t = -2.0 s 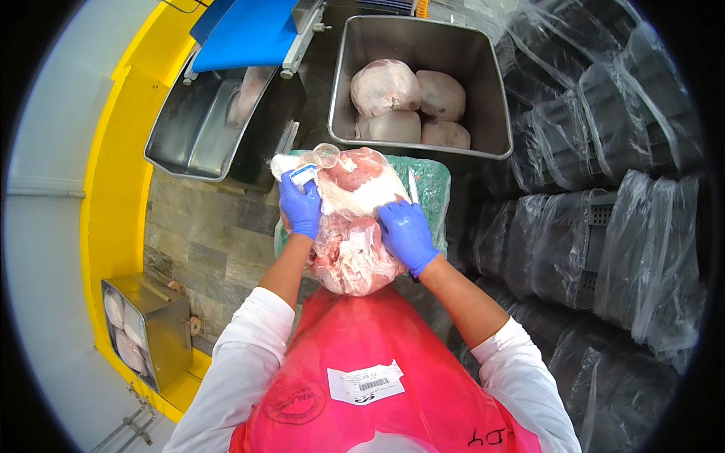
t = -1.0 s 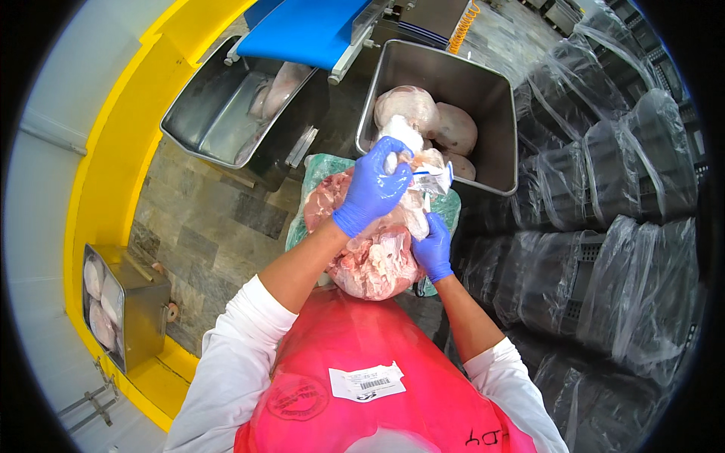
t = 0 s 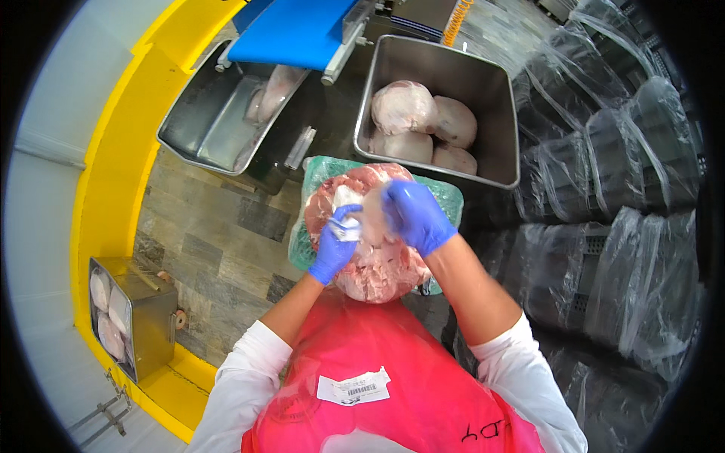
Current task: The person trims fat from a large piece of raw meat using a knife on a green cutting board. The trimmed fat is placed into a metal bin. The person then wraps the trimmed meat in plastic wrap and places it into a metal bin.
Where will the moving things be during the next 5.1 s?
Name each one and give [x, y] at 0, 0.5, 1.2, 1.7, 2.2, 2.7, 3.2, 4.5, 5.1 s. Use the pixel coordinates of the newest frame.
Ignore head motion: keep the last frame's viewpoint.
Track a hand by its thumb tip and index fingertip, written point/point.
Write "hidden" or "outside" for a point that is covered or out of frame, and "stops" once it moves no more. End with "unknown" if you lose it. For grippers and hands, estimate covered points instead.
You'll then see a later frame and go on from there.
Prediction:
large piece of raw meat: [369, 243] [376, 240] [379, 233] [382, 233] [385, 232] [379, 231] [386, 226] [380, 232] [384, 235]
clear plastic wrap with blue and white label: [362, 215] [344, 204] [361, 211] [353, 205] [322, 188] [338, 139] [325, 196] [353, 192] [377, 199]
long knife with black handle: [431, 207] [431, 207] [431, 207] [431, 207] [431, 207] [431, 207] [431, 207] [423, 260] [406, 302]
left hand: [356, 232]/[357, 211] [324, 210]/[326, 196] [366, 219]/[350, 179] [345, 212]/[340, 182] [322, 185]/[326, 179] [346, 140]/[351, 131] [316, 202]/[314, 184] [360, 201]/[355, 175] [377, 202]/[384, 180]
right hand: [384, 190]/[382, 197] [373, 185]/[371, 191] [391, 271]/[390, 261] [389, 282]/[391, 266] [394, 281]/[394, 263] [380, 264]/[393, 232] [362, 249]/[365, 249] [418, 284]/[431, 276] [418, 364]/[432, 337]

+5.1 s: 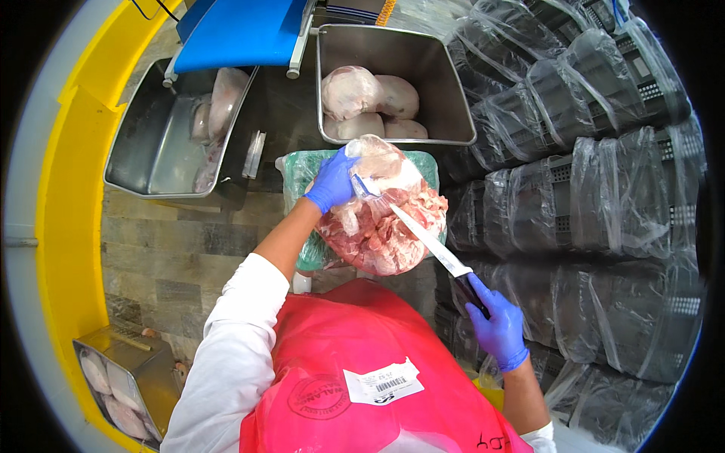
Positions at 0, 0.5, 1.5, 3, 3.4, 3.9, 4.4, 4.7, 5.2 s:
clear plastic wrap with blue and white label: [365, 179] [376, 181] [364, 183] [363, 184] [358, 180] [353, 174] [357, 177] [362, 184] [345, 185]
long knife with black handle: [444, 256] [427, 228] [443, 265] [456, 232] [451, 256] [458, 262] [471, 212] [472, 216] [454, 251]
left hand: [367, 181]/[366, 159] [372, 182]/[371, 165] [357, 184]/[354, 165] [355, 189]/[351, 170] [353, 184]/[346, 162] [349, 179]/[341, 157] [353, 180]/[346, 161] [354, 189]/[347, 169] [337, 185]/[330, 169]
right hand: [471, 307]/[475, 277] [457, 260]/[444, 234] [463, 295]/[459, 273] [484, 256]/[472, 227] [471, 288]/[470, 263] [483, 299]/[483, 272] [511, 224]/[501, 207] [509, 226]/[496, 208] [478, 283]/[478, 257]

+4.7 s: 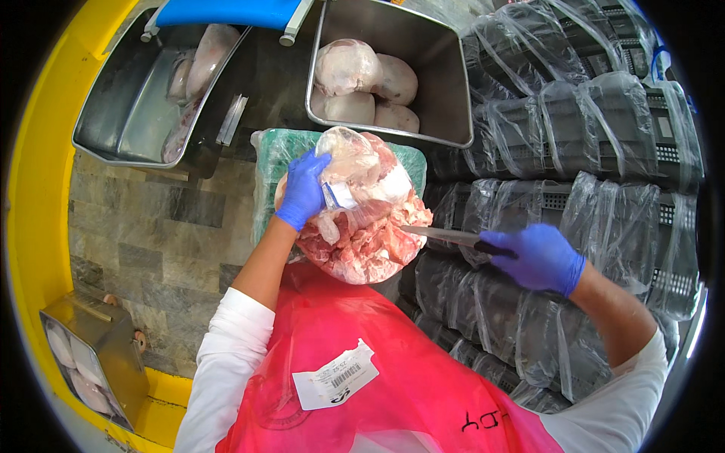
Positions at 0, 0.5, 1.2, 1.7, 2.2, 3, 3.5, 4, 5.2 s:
clear plastic wrap with blue and white label: [342, 177] [323, 174] [326, 164] [320, 163] [330, 170] [305, 165] [311, 166] [310, 174] [306, 163]
long knife with black handle: [459, 238] [433, 263] [415, 266] [454, 271] [442, 244] [425, 251] [466, 240] [454, 238] [465, 262]
left hand: [332, 181]/[328, 158] [314, 174]/[309, 155] [319, 154]/[320, 141] [313, 162]/[307, 143] [322, 173]/[315, 151] [297, 157]/[303, 145] [301, 157]/[305, 147] [298, 162]/[299, 153] [294, 150]/[299, 141]
right hand: [498, 262]/[487, 239] [451, 302]/[455, 278] [420, 310]/[431, 290] [472, 310]/[476, 285] [463, 279]/[462, 253] [429, 295]/[439, 273] [498, 266]/[492, 246] [479, 266]/[473, 244] [486, 301]/[488, 277]

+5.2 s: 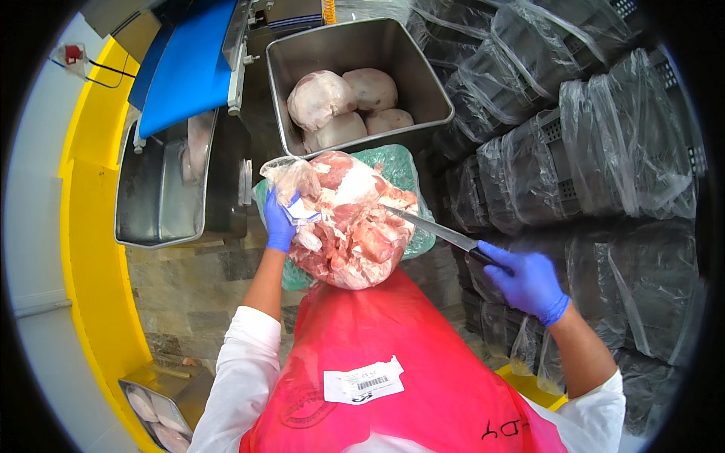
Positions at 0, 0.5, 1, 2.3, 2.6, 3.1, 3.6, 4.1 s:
long knife with black handle: [450, 236] [447, 210] [434, 226] [429, 235] [423, 221] [427, 243] [425, 244] [443, 254]
left hand: [281, 189]/[285, 180] [291, 188]/[296, 177] [292, 204]/[284, 191] [294, 195]/[291, 189] [285, 198]/[282, 189] [283, 202]/[276, 194] [293, 197]/[274, 185] [299, 201]/[277, 191]
right hand: [490, 272]/[484, 244] [499, 220]/[480, 202] [469, 251]/[453, 226] [458, 277]/[455, 246] [456, 254]/[450, 228] [448, 281]/[446, 257] [441, 281]/[444, 259] [479, 294]/[474, 263]

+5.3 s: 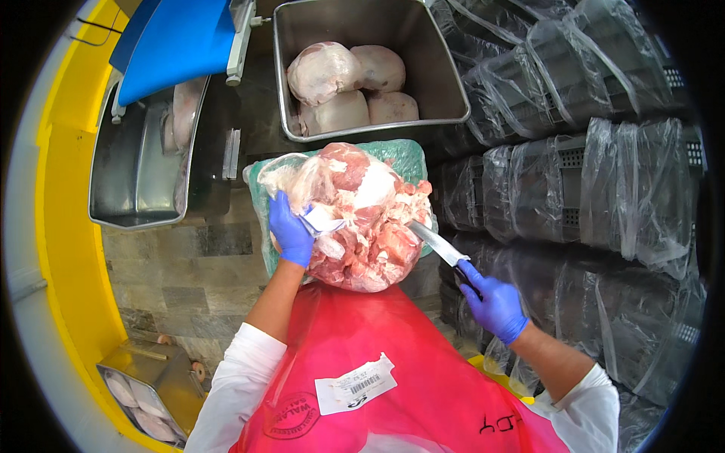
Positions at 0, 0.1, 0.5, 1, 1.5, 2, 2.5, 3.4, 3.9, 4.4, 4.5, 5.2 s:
clear plastic wrap with blue and white label: [306, 198] [301, 197] [294, 189] [300, 187] [310, 187] [304, 192] [285, 191] [303, 184] [310, 182] [300, 191] [301, 190] [294, 187]
long knife with black handle: [444, 250] [441, 254] [422, 243] [466, 275] [467, 238] [456, 231] [431, 238] [466, 269] [461, 232] [446, 243] [446, 251] [429, 268]
left hand: [293, 197]/[288, 190] [290, 199]/[283, 191] [292, 193]/[270, 179] [300, 190]/[276, 177] [302, 187]/[289, 178] [285, 189]/[282, 181] [280, 191]/[264, 181] [301, 188]/[279, 176] [304, 186]/[287, 176] [292, 193]/[281, 183] [292, 193]/[279, 184] [291, 187]/[275, 177]
right hand: [465, 290]/[462, 263] [458, 294]/[458, 268] [438, 291]/[442, 268] [494, 315]/[493, 290] [507, 264]/[494, 237] [491, 257]/[477, 235] [459, 267]/[456, 248] [499, 305]/[495, 282] [516, 243]/[499, 224] [479, 272]/[471, 248] [476, 284]/[470, 257] [438, 305]/[445, 284]

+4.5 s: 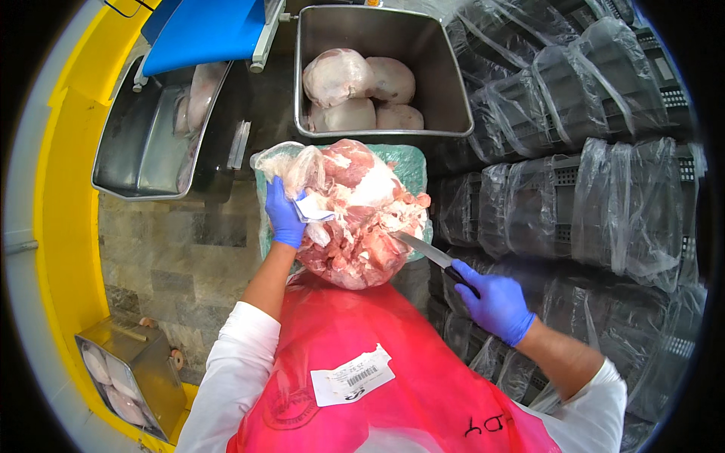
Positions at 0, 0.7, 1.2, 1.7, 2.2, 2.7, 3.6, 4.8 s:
clear plastic wrap with blue and white label: [301, 183] [295, 179] [292, 172] [323, 183] [340, 192] [310, 207] [347, 209] [331, 192]
long knife with black handle: [435, 255] [416, 274] [421, 271] [422, 276] [421, 272] [425, 282] [425, 282] [427, 291]
left hand: [293, 185]/[281, 174] [292, 178]/[278, 167] [295, 184]/[271, 165] [341, 214]/[309, 166] [339, 206]/[329, 175] [324, 210]/[326, 191] [354, 198]/[353, 173] [330, 169]/[349, 175]
right hand: [461, 291]/[458, 264] [422, 313]/[431, 292] [425, 314]/[435, 293] [426, 322]/[438, 297] [427, 320]/[438, 295] [433, 330]/[442, 305] stops

